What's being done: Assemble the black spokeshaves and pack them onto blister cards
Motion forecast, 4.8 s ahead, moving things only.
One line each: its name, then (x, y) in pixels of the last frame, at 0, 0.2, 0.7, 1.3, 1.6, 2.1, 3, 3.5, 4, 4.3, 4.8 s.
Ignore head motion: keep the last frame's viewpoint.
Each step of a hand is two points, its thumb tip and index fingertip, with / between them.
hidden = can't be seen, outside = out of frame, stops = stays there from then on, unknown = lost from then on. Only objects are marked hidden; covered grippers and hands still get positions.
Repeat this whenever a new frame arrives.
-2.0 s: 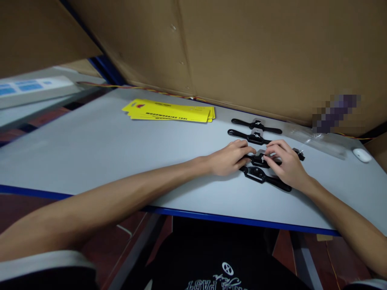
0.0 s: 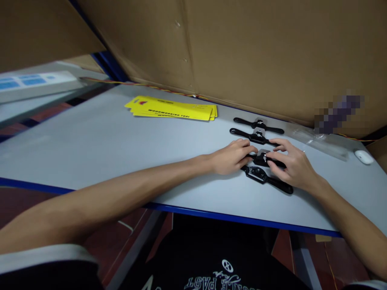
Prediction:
spokeshave blade with black cap: (262, 156) (263, 156) (263, 157) (263, 156) (262, 156) (263, 156) (267, 156) (272, 152) (297, 147) (293, 156) (299, 162)
left hand: (250, 158)/(257, 156) (250, 158)/(257, 155) (251, 158)/(257, 155) (249, 158)/(256, 156) (251, 158)/(257, 156) (250, 158)/(257, 156) (250, 158)/(261, 152) (250, 158)/(262, 148) (251, 159)/(259, 153) (250, 159)/(259, 158) (249, 157)/(259, 157)
right hand: (271, 160)/(266, 159) (268, 164)/(262, 160) (269, 163)/(268, 163) (270, 163)/(267, 160) (268, 165)/(263, 157) (267, 164)/(260, 164) (269, 159)/(270, 158) (275, 156)/(277, 155) (294, 148)/(301, 143) (293, 157)/(296, 154) (302, 164)/(298, 160)

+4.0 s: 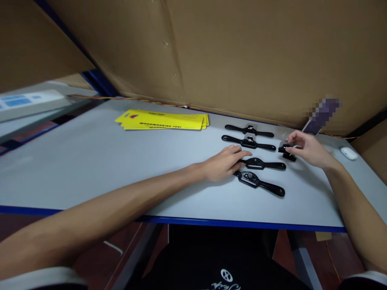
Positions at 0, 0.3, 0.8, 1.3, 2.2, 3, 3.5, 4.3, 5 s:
black spokeshave: (255, 164) (255, 166) (255, 166) (255, 166) (243, 170) (240, 169) stops
black spokeshave: (249, 143) (249, 143) (249, 143) (249, 143) (249, 143) (243, 152) (244, 160) stops
spokeshave blade with black cap: (285, 148) (282, 157) (289, 163) stops
spokeshave blade with black cap: (249, 140) (249, 140) (249, 140) (249, 140) (249, 140) (245, 148) (244, 156) (241, 153) (242, 153)
left hand: (243, 163)/(251, 157) (242, 163)/(251, 161) (241, 162)/(252, 160) (241, 162)/(251, 161) (233, 164)/(230, 167) (235, 150)/(234, 148) (237, 155)/(233, 159) (236, 159)/(234, 159) (237, 159)/(234, 159)
right hand: (282, 149)/(289, 144) (282, 158)/(285, 155) (292, 164)/(288, 160) (287, 145)/(291, 146) (265, 155)/(268, 156) (264, 161)/(251, 159) (260, 164)/(255, 161) (246, 158)/(238, 160) (247, 157)/(237, 158)

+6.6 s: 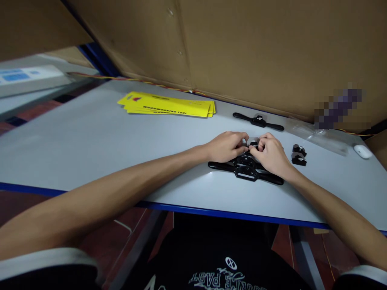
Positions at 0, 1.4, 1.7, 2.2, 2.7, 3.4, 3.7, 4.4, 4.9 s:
right hand: (250, 147)/(261, 153) (256, 151)/(255, 154) (258, 147)/(252, 144) (257, 149)/(255, 153) (257, 148)/(251, 146) (259, 149)/(254, 151) (259, 148)/(254, 150) (256, 152)/(247, 146) (255, 154)/(250, 156)

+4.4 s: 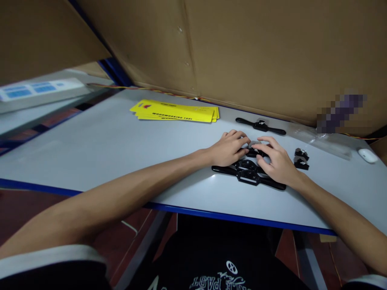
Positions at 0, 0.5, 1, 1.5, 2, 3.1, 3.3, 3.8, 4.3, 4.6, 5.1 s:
black spokeshave: (255, 152) (255, 153) (255, 153) (255, 153) (256, 152) (255, 152) (255, 152) (255, 152) (256, 152) (254, 159) (253, 161)
black spokeshave: (261, 126) (261, 126) (261, 126) (261, 126) (261, 126) (261, 126) (261, 126) (261, 126) (261, 126) (261, 126) (254, 142)
spokeshave blade with black cap: (256, 148) (256, 149) (257, 148) (258, 149) (259, 148) (288, 148) stops
left hand: (247, 150)/(249, 147) (249, 151)/(249, 147) (248, 151)/(249, 147) (248, 152)/(251, 151) (248, 153)/(251, 153) (250, 153)/(256, 149) (251, 153)/(257, 149) (250, 153)/(257, 149) (251, 153)/(257, 150) (252, 152)/(255, 156) (251, 151)/(250, 156)
right hand: (259, 155)/(250, 150) (257, 157)/(253, 160) (260, 154)/(266, 154) (258, 154)/(255, 146) (257, 156)/(252, 144) (289, 148)/(283, 143) (289, 148)/(283, 144) (290, 146)/(286, 142) (274, 129)/(276, 130) (267, 126)/(267, 125) (258, 145)/(258, 144)

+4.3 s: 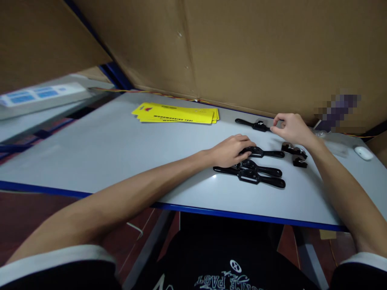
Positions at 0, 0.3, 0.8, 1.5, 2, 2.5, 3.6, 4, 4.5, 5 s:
black spokeshave: (255, 151) (254, 159) stops
black spokeshave: (260, 126) (260, 126) (253, 142) (255, 150) (255, 152) stops
left hand: (250, 153)/(256, 149) (252, 152)/(255, 156) (251, 151)/(249, 155) (246, 150)/(252, 143) (247, 150)/(254, 144) (248, 149)/(254, 145) (248, 149)/(253, 148) stops
right hand: (272, 130)/(274, 130) (265, 126)/(266, 125) (257, 145)/(257, 144) (259, 154)/(265, 146) (253, 152)/(266, 157) (254, 151)/(264, 158) (261, 151)/(256, 153) (264, 149)/(263, 153) (264, 158)/(253, 156) (261, 157)/(259, 160)

